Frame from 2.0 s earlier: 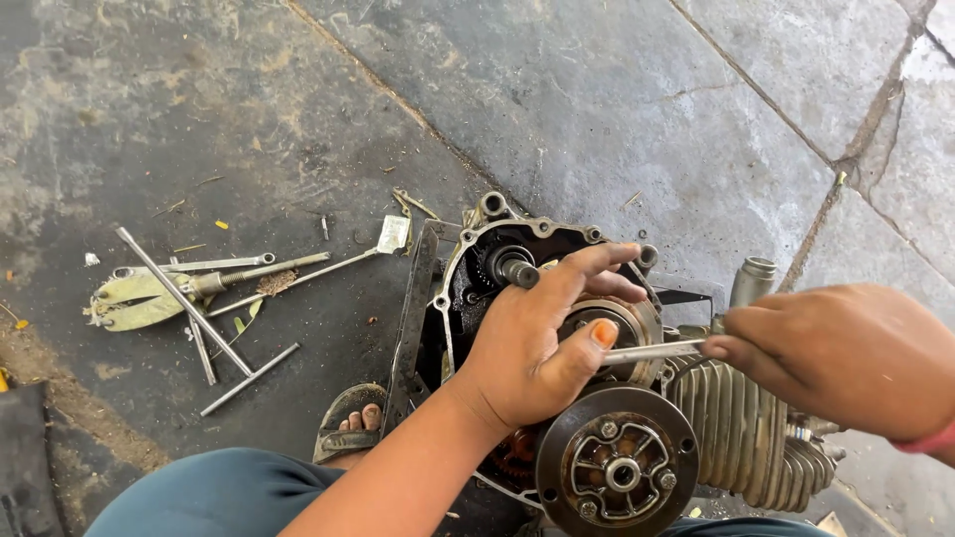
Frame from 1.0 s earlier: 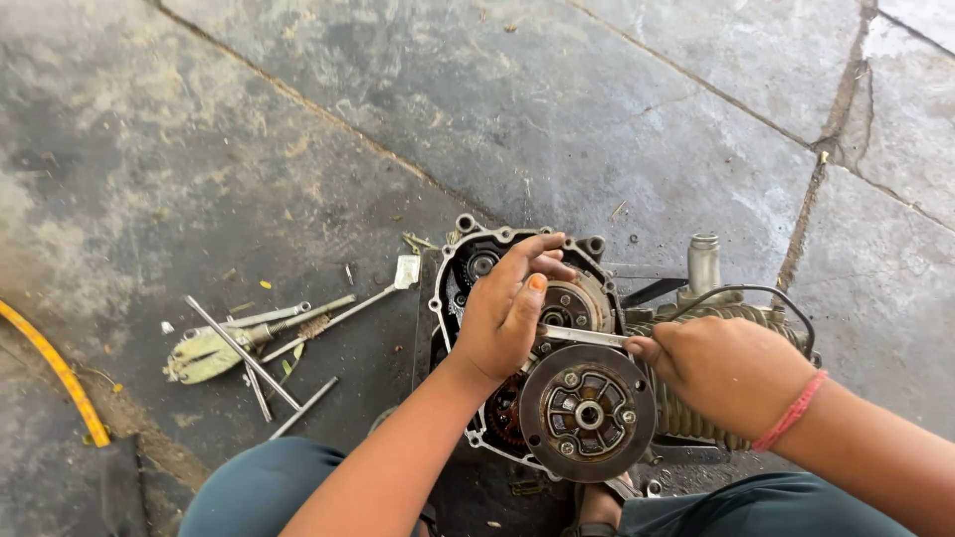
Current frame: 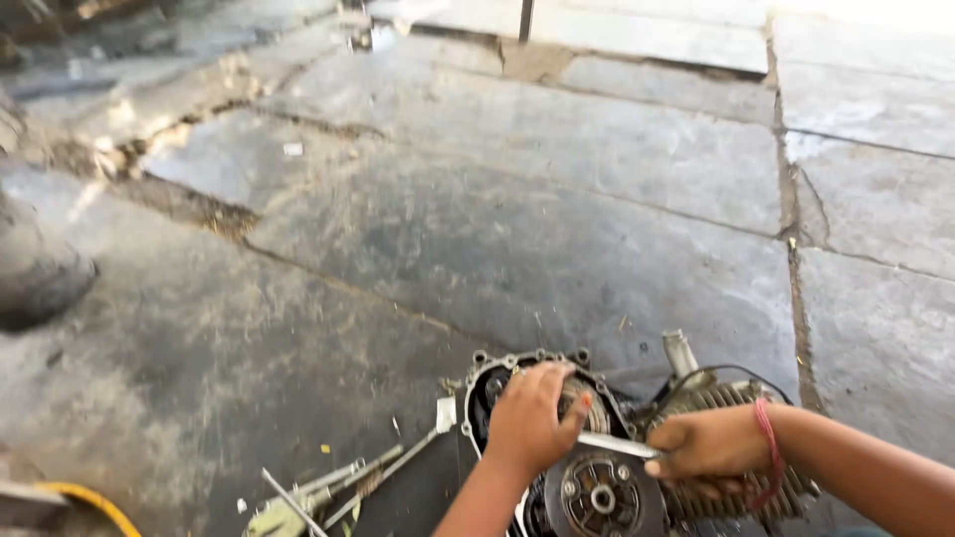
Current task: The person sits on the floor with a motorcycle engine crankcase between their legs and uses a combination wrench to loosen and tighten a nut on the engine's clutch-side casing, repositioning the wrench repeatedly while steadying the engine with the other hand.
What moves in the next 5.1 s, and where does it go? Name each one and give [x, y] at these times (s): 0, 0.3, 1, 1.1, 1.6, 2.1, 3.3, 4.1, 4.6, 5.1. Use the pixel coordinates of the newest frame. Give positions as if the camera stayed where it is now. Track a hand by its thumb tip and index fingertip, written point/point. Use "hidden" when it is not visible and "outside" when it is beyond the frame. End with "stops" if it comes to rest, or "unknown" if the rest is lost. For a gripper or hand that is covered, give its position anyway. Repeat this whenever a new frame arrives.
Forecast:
silver ring wrench: [624, 446] [623, 444] [597, 476] [615, 462] [679, 396] [649, 424] [634, 390] [633, 390] [630, 401] [612, 393]
left hand: [587, 392]/[566, 367] [583, 386]/[570, 369] [572, 379]/[568, 364] [568, 371]/[564, 356] [506, 381]/[506, 367] [530, 396]/[516, 407] [529, 385]/[522, 408] stops
right hand: [649, 466]/[682, 481] [647, 456]/[679, 487] [620, 518]/[618, 535] [641, 509]/outside [726, 417]/[763, 452] [692, 424]/[723, 436] [664, 384]/[715, 393] [662, 385]/[723, 406] [672, 428]/[690, 454] [647, 386]/[692, 396]

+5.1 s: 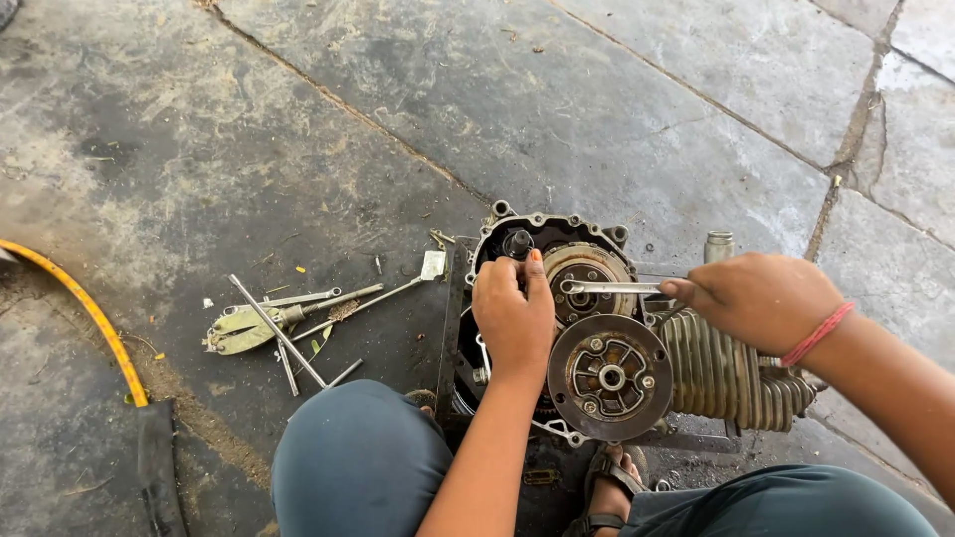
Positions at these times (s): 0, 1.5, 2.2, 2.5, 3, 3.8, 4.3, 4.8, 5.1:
silver ring wrench: [627, 288] [611, 336] [662, 285] [632, 303] [635, 292] [616, 301] [613, 302] [623, 311] [623, 311]
left hand: [537, 255]/[527, 280] [541, 260]/[531, 284] [533, 263]/[527, 283] [530, 259]/[526, 280] [575, 277]/[529, 280] [531, 277]/[514, 289] stops
right hand: [671, 289]/[710, 309] [650, 385]/[645, 431] [707, 308]/[750, 360] [676, 311]/[717, 334] [676, 292]/[718, 315] [655, 300]/[704, 322] [661, 304]/[698, 333] [668, 328]/[696, 345] [679, 344]/[697, 339]

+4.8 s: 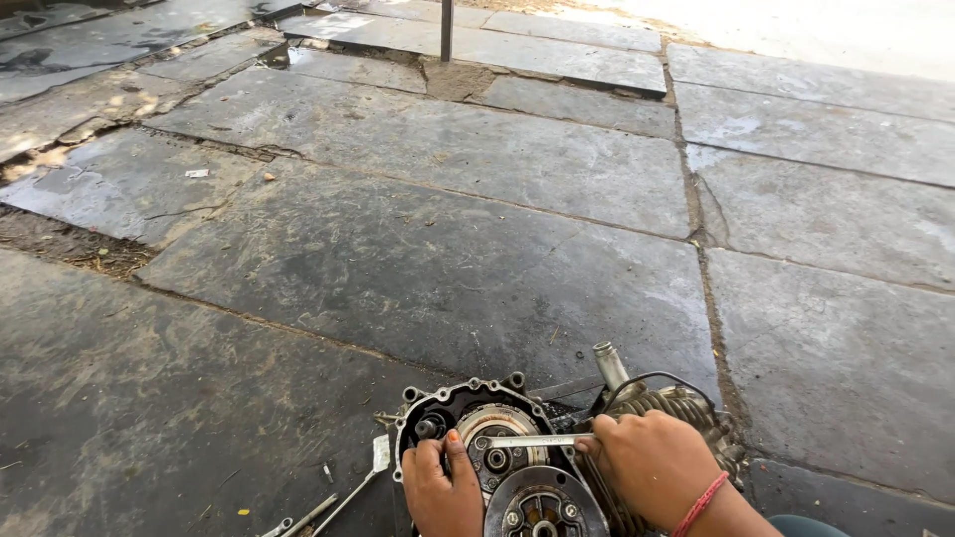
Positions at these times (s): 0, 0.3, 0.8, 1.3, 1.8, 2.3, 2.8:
silver ring wrench: [543, 440] [546, 438] [551, 438] [548, 443] [548, 443] [549, 446] [524, 483]
right hand: [586, 443]/[617, 449] [604, 452]/[617, 441] [594, 446]/[621, 446] [588, 455]/[621, 456] [587, 455]/[623, 462] [586, 462]/[623, 473] outside

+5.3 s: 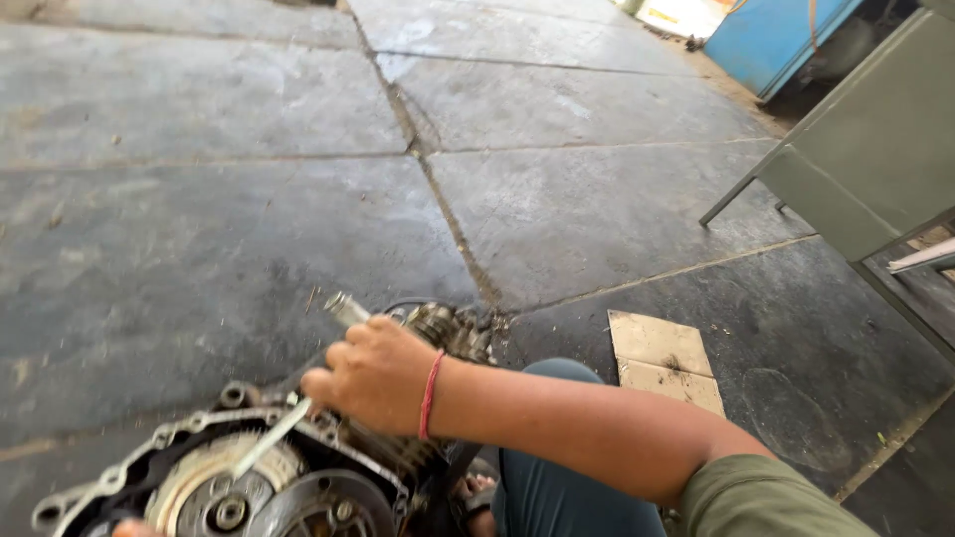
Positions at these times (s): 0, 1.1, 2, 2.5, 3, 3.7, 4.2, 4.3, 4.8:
silver ring wrench: [278, 433] [297, 361] [304, 391] [301, 392] [311, 397] [326, 422] [318, 441] [328, 439] [326, 444]
left hand: [117, 400]/[133, 409] [133, 471]/[147, 495] [160, 453]/[135, 514] [146, 453]/[142, 506] [150, 446]/[140, 500] unknown
right hand: [318, 392]/[340, 386] [324, 365]/[353, 347] [321, 369]/[350, 352] [319, 369]/[358, 351] [335, 381]/[363, 359] [378, 496]/[356, 386] outside/[336, 407] outside/[354, 401] outside/[359, 409]

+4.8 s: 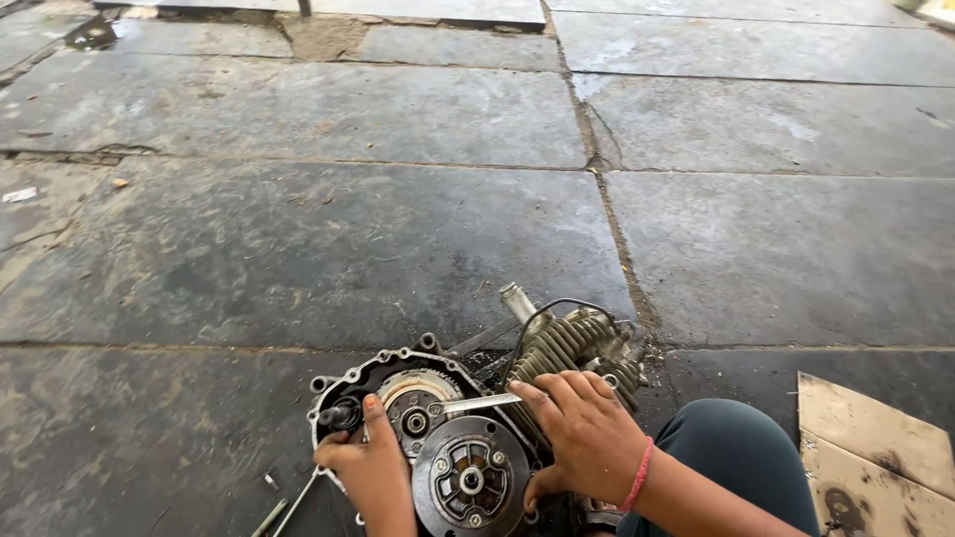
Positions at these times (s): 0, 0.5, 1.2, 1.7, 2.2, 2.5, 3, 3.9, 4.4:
silver ring wrench: [489, 401] [549, 523] [482, 361] [487, 364] [468, 364] [471, 368] [487, 366] stops
left hand: [371, 402]/[345, 430] [368, 391]/[341, 414] [372, 381]/[345, 410] [378, 380]/[348, 414] [382, 382]/[353, 414] [381, 379]/[354, 414] [386, 381]/[361, 415] stops
right hand: [523, 507]/[518, 380] [576, 502]/[534, 453] [498, 357]/[522, 349] [506, 357]/[531, 348] [471, 355]/[521, 324] [474, 362]/[530, 337] [507, 366]/[520, 343] [500, 367]/[525, 351] [500, 369]/[521, 352]

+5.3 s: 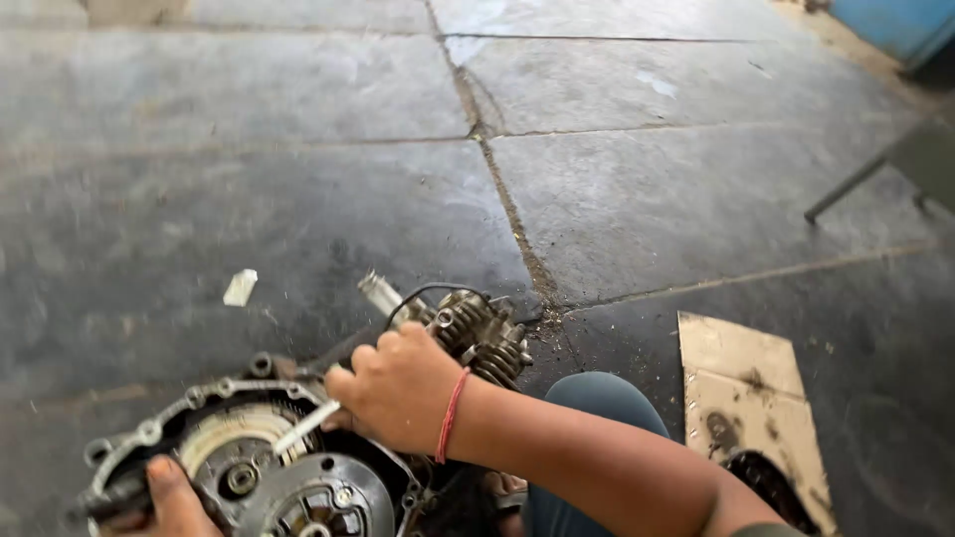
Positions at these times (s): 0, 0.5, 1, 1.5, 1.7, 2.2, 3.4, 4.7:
silver ring wrench: [310, 422] [332, 407] [349, 391] [346, 447] [362, 501] outside hidden [445, 404]
left hand: [157, 454]/[146, 457] [186, 458]/[157, 483] [159, 433]/[128, 478] [163, 432]/[132, 477] [162, 429]/[129, 475] [164, 433]/[105, 460] [151, 371]/[76, 421] outside/[377, 528]
right hand: [338, 422]/[362, 392] [355, 406]/[384, 377] [395, 401]/[411, 351] [415, 527]/[446, 476] [357, 534]/[364, 491] outside outside [468, 411]/[467, 395]

